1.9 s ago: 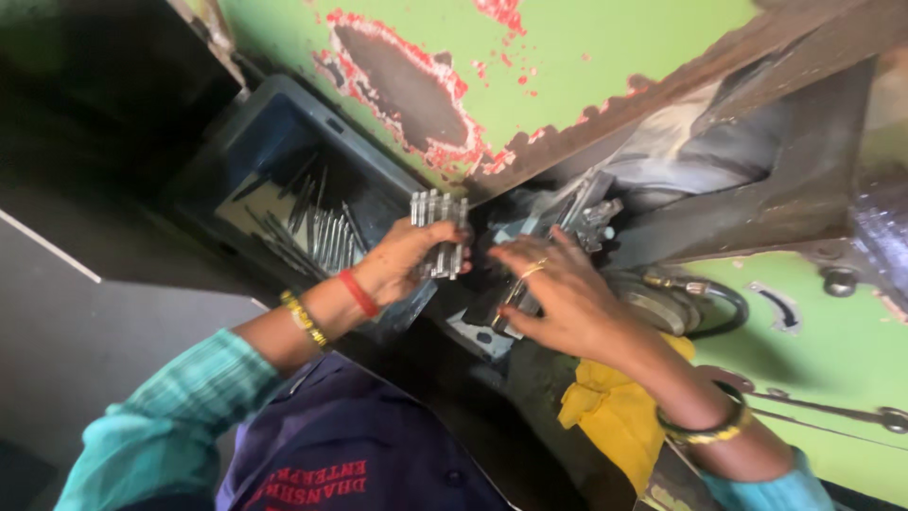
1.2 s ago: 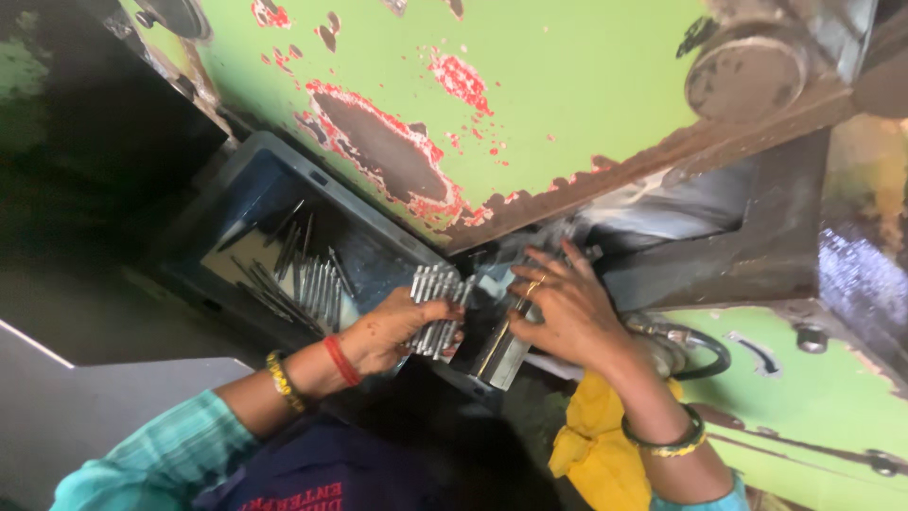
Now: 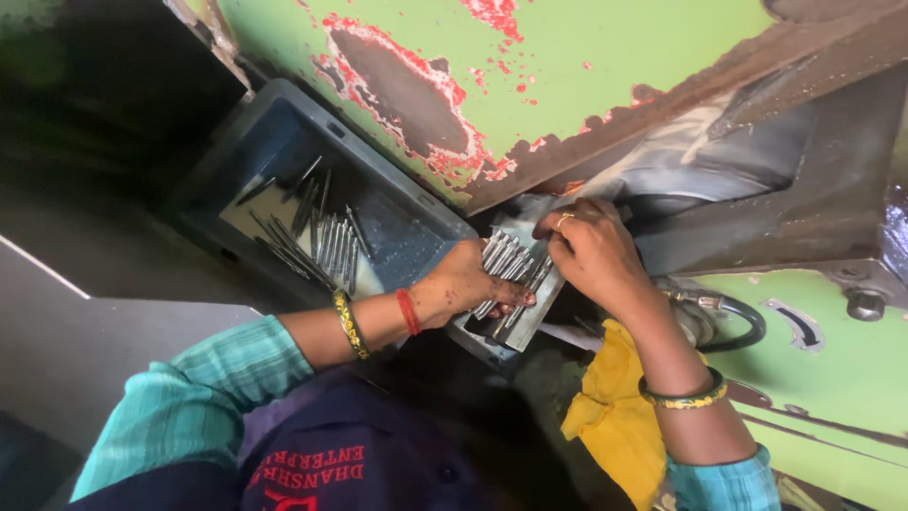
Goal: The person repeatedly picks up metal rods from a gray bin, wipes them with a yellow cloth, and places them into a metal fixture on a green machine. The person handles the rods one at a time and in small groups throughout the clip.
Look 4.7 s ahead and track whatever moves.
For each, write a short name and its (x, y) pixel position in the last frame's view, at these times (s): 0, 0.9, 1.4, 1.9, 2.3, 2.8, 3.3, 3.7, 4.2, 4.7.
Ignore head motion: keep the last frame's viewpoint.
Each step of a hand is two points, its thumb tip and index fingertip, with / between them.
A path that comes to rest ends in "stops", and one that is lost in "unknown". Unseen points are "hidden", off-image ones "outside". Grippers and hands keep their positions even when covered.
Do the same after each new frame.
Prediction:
bunch of shiny metal rods: (508, 275) (475, 251) (475, 272) (490, 273) (500, 262) (509, 249) (470, 259) (473, 271) (487, 277) (502, 268)
left hand: (531, 300)/(519, 286) (495, 246)/(500, 251) (501, 274)/(497, 273) (520, 285)/(518, 278) (531, 285)/(520, 276) (536, 265)/(533, 254) (491, 255)/(494, 253) (494, 269)/(498, 269) (516, 286)/(513, 279) (536, 286)/(524, 277)
right hand: (556, 239)/(548, 235) (521, 290)/(542, 233) (537, 266)/(545, 235) (551, 254)/(545, 241) (555, 244)/(547, 235) (522, 307)/(535, 199) (524, 283)/(539, 221) (538, 268)/(540, 223) (550, 249)/(540, 226) (560, 233)/(547, 225)

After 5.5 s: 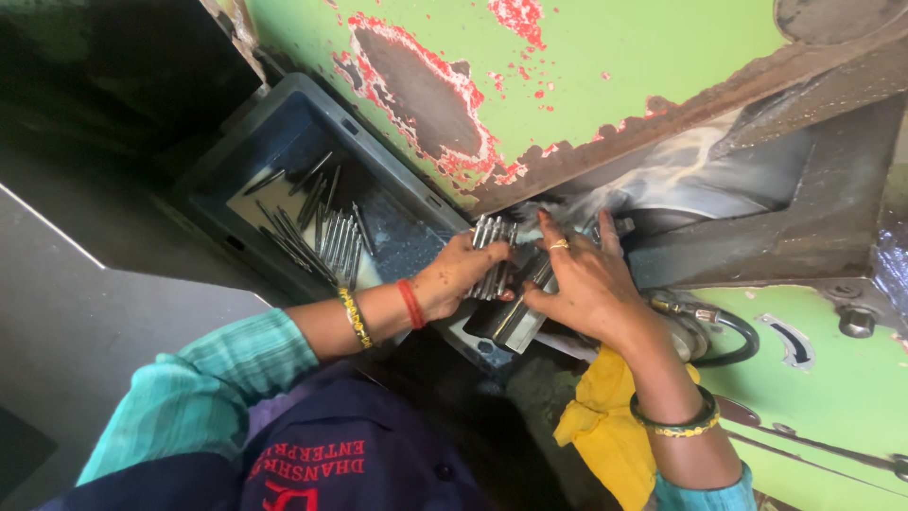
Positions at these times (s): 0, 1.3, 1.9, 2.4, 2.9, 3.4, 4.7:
bunch of shiny metal rods: (491, 257) (509, 275) (494, 255) (476, 269) (485, 282) (503, 275) (476, 260)
left hand: (509, 250)/(510, 250) (533, 297)/(526, 283) (516, 256)/(519, 258) (505, 273)/(503, 279) (518, 301)/(512, 300) (534, 297)/(525, 293) (494, 263)/(503, 261)
right hand: (527, 291)/(547, 207) (557, 242)/(543, 223) (511, 307)/(544, 209) (531, 279)/(543, 226) (543, 263)/(540, 230) (555, 252)/(539, 227) (538, 269)/(541, 215)

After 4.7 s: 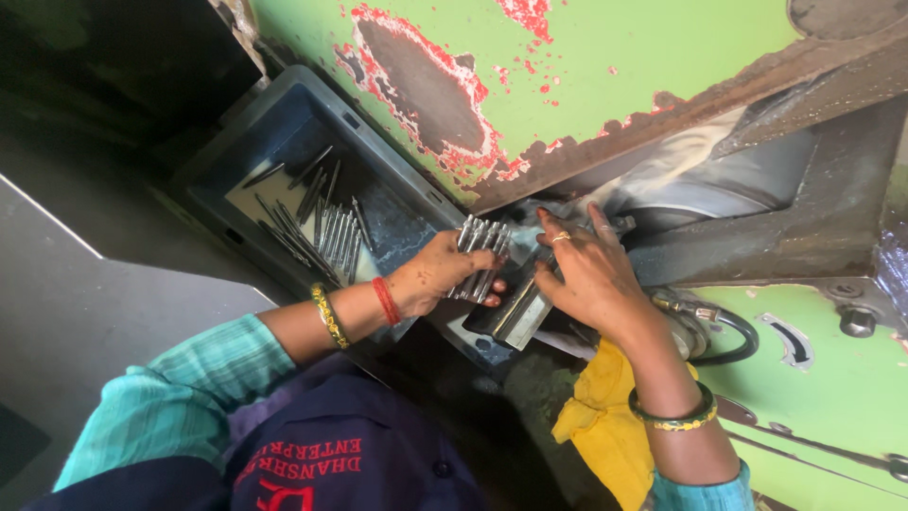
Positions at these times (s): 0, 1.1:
bunch of shiny metal rods: (478, 257) (512, 253)
left hand: (496, 260)/(505, 258) (537, 271)/(532, 265)
right hand: (540, 266)/(544, 212) (507, 319)/(538, 199)

